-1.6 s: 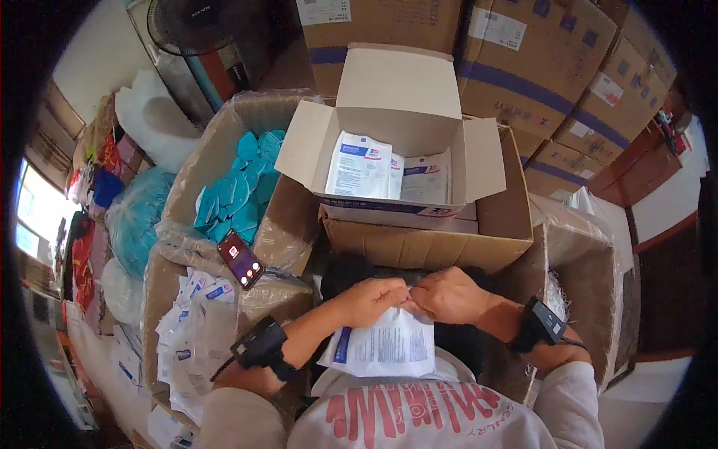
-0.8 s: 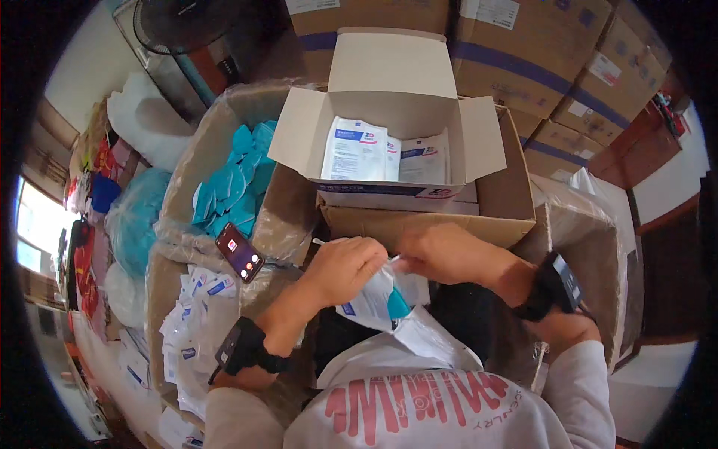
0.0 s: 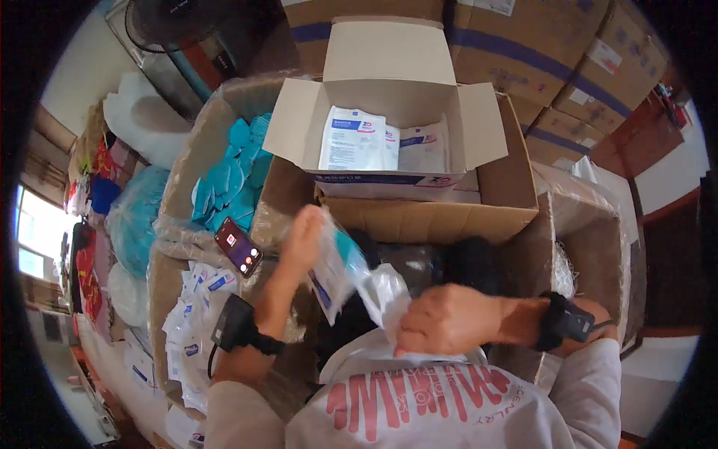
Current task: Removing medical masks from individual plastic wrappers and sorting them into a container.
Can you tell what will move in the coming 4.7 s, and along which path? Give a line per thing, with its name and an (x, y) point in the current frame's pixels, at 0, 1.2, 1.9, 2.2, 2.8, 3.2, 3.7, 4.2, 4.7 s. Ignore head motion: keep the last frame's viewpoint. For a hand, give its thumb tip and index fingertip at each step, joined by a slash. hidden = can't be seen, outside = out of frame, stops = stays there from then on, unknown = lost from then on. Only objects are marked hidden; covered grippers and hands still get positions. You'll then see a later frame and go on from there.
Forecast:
white printed plastic mask wrappers: (350, 281) (380, 263) (381, 284) (382, 285) (348, 293) (194, 345) (206, 337) hidden hidden
teal masks with white straps: (350, 254) (483, 272) (452, 308) (452, 307) (490, 151) (501, 169) (467, 187) (462, 272) (465, 239)
left hand: (316, 212)/(323, 219) (331, 234)/(331, 231) (372, 252)/(370, 248) (375, 255)/(373, 250) (292, 254)/(296, 252) (170, 350)/(164, 353) (190, 344)/(185, 343) (415, 233)/(414, 190) (431, 217)/(440, 215)
right hand: (405, 351)/(416, 336) (463, 213)/(462, 209) (400, 277)/(401, 276) (401, 274)/(399, 274) (521, 168)/(507, 169) (536, 178)/(527, 189) (508, 192)/(498, 195) (483, 249)/(479, 252) (504, 189)/(498, 176)

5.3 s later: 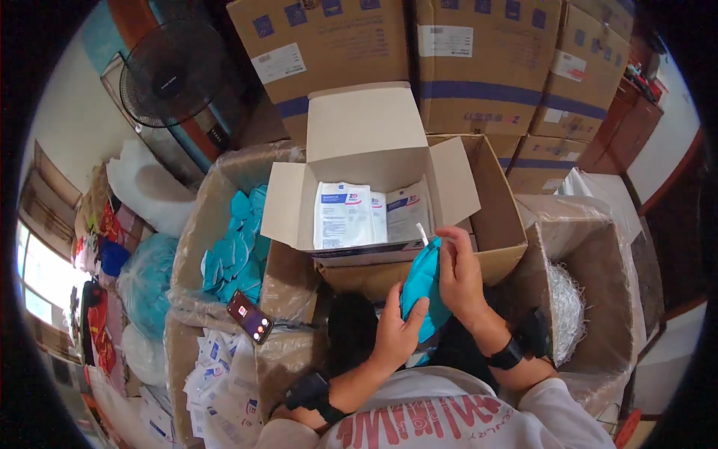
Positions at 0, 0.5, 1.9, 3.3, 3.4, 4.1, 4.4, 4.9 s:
teal masks with white straps: (424, 292) (423, 299) (383, 286) (388, 285) (388, 285) (404, 334) (388, 344) (325, 294)
left hand: (424, 301)/(413, 282) (418, 303)/(408, 288) (359, 283)/(362, 270) (369, 303)/(367, 281) (370, 301)/(366, 283) (398, 287)/(396, 262) (398, 280)/(394, 281) (309, 222)/(319, 240)
right hand: (444, 246)/(441, 233) (434, 255)/(433, 242) (407, 303)/(404, 268) (420, 269)/(420, 272) (418, 272)/(419, 273) (398, 305)/(402, 299) (394, 321)/(392, 306) (439, 267)/(443, 270)

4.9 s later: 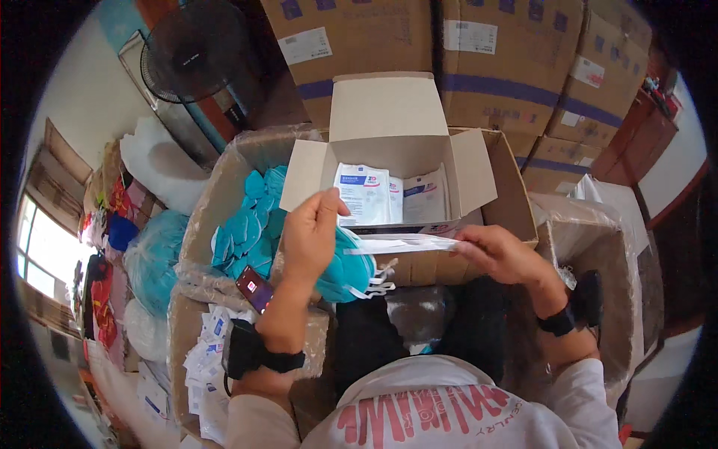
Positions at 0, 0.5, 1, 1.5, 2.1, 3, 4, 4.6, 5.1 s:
teal masks with white straps: (343, 267) (351, 350) (370, 362) (383, 349) (374, 318) (358, 258) (321, 261) (382, 351) (360, 386)
left hand: (334, 195)/(341, 213) (391, 340)/(386, 326) (395, 342)/(399, 335) (390, 336)/(393, 324) (409, 387)/(403, 378) (320, 184)/(340, 197) (307, 206)/(318, 214) (412, 319)/(416, 320) (393, 356)/(403, 362)
right hand: (457, 249)/(460, 253) (452, 259)/(454, 276) (410, 340)/(407, 335) (396, 341)/(397, 332) (440, 390)/(444, 388) (421, 256)/(394, 298) (423, 304)/(420, 316) (419, 309)/(426, 305) (409, 363)/(411, 358)

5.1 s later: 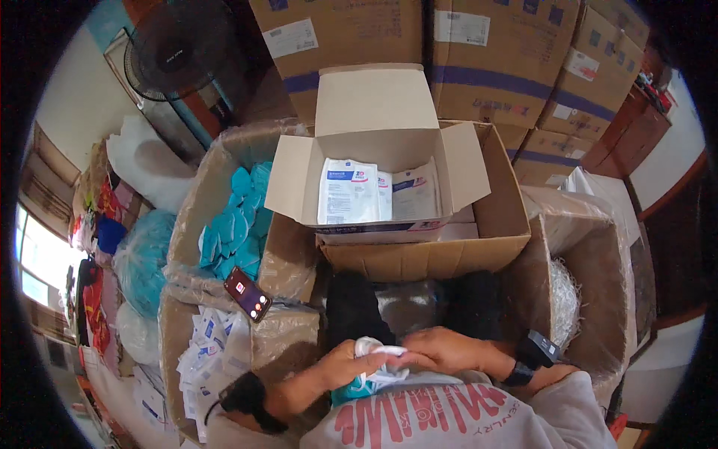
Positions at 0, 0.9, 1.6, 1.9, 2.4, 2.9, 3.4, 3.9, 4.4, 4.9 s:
teal masks with white straps: (353, 388) hidden (337, 401) (335, 401) (341, 397) (348, 371) (354, 342) (363, 329) (294, 232) (332, 250)
left hand: (386, 357)/(396, 362) (364, 395)/(362, 401) (341, 407)/(345, 414) (337, 412)/(342, 420) (347, 401)/(352, 409) (378, 332)/(373, 332) (384, 298)/(371, 293) (344, 237)/(357, 263) (235, 168)/(261, 195) (276, 175)/(305, 199)
right hand: (402, 364)/(404, 358) (467, 398)/(452, 395) (495, 392)/(498, 406) (499, 395)/(510, 409) (517, 389)/(534, 397) (424, 313)/(420, 312) (384, 321)/(368, 294) (362, 312)/(368, 314) (371, 340)/(388, 325) (367, 292)/(361, 290)

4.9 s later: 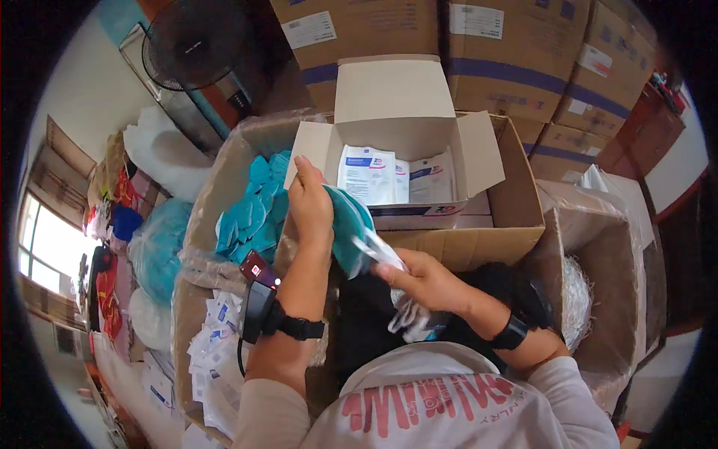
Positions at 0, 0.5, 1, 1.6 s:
teal masks with white straps: (349, 230) (355, 209) (379, 188) (375, 153)
left hand: (296, 157)/(323, 181) (318, 113)/(335, 145) (350, 103)/(365, 134) (355, 82)/(367, 113)
right hand: (382, 271)/(376, 271) (305, 298)/(325, 291) (364, 287)/(378, 280) (368, 262)/(390, 256)

